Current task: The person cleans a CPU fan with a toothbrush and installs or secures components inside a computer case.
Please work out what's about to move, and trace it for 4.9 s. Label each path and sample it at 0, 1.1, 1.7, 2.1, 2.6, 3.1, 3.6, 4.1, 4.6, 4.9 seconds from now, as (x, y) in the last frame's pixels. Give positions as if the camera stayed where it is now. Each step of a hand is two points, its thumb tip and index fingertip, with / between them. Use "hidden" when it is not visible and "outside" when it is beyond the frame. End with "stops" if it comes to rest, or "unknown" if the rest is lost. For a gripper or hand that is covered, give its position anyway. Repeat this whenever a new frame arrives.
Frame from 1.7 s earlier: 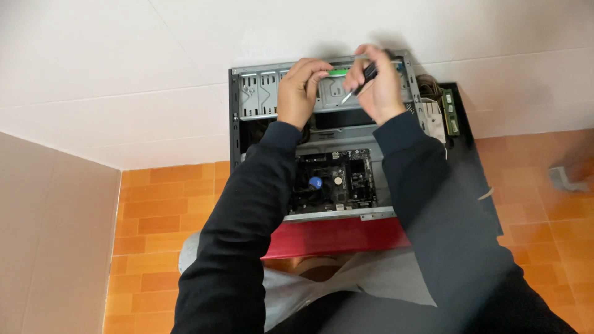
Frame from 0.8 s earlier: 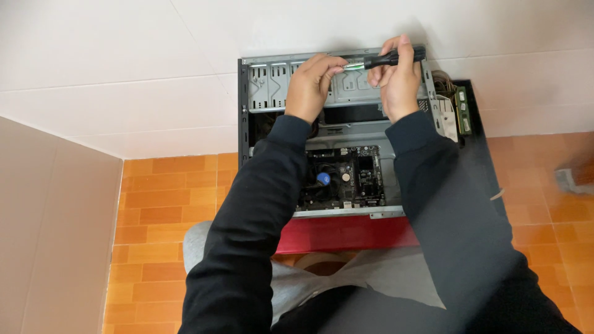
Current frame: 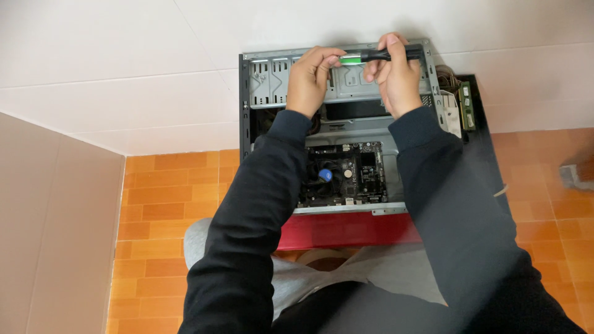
left hand: (333, 55)/(341, 52) (336, 58)/(340, 52) (333, 93)/(339, 90) (333, 93)/(336, 93) (330, 81)/(332, 81) (328, 64)/(327, 69) (342, 70)/(338, 72) (338, 66)/(332, 61) stops
right hand: (394, 35)/(383, 49) (374, 40)/(351, 48) (399, 32)/(374, 48) (394, 34)/(370, 55) (398, 31)/(374, 52) (380, 35)/(374, 47) (367, 44)/(371, 48) (369, 44)/(368, 46) (368, 46)/(366, 49) (366, 48)/(361, 52)

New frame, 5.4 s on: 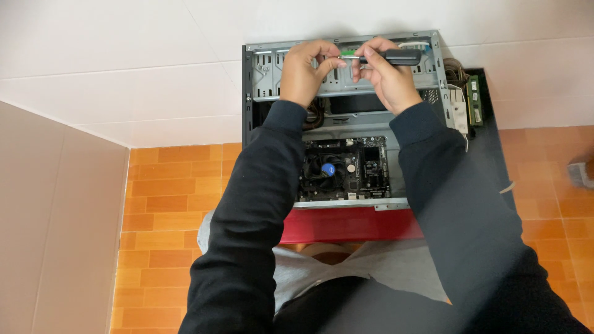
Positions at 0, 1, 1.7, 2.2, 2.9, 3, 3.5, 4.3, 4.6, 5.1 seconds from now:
black-handled screwdriver: (381, 57) (374, 59) (362, 65) (377, 55) (381, 53) (383, 53) (382, 55) (386, 56) (387, 53) (384, 51)
small metal screw: hidden hidden hidden (335, 72) (340, 65) (341, 64) (340, 68) (343, 49) stops
left hand: (345, 62)/(336, 55) (340, 68)/(323, 62) (322, 85)/(313, 78) (332, 76)/(333, 65) (339, 62)/(341, 65) (339, 61)/(342, 63) (344, 61)/(340, 68) (335, 44)/(348, 50) (335, 44)/(348, 50) (337, 48)/(348, 46)
right hand: (367, 48)/(361, 55) (358, 51)/(350, 56) (344, 61)/(338, 66) (364, 43)/(359, 57) (369, 40)/(358, 55) (373, 38)/(361, 53) (366, 42)/(358, 59) (365, 52)/(372, 51) (368, 48)/(373, 47) (415, 33)/(373, 41)

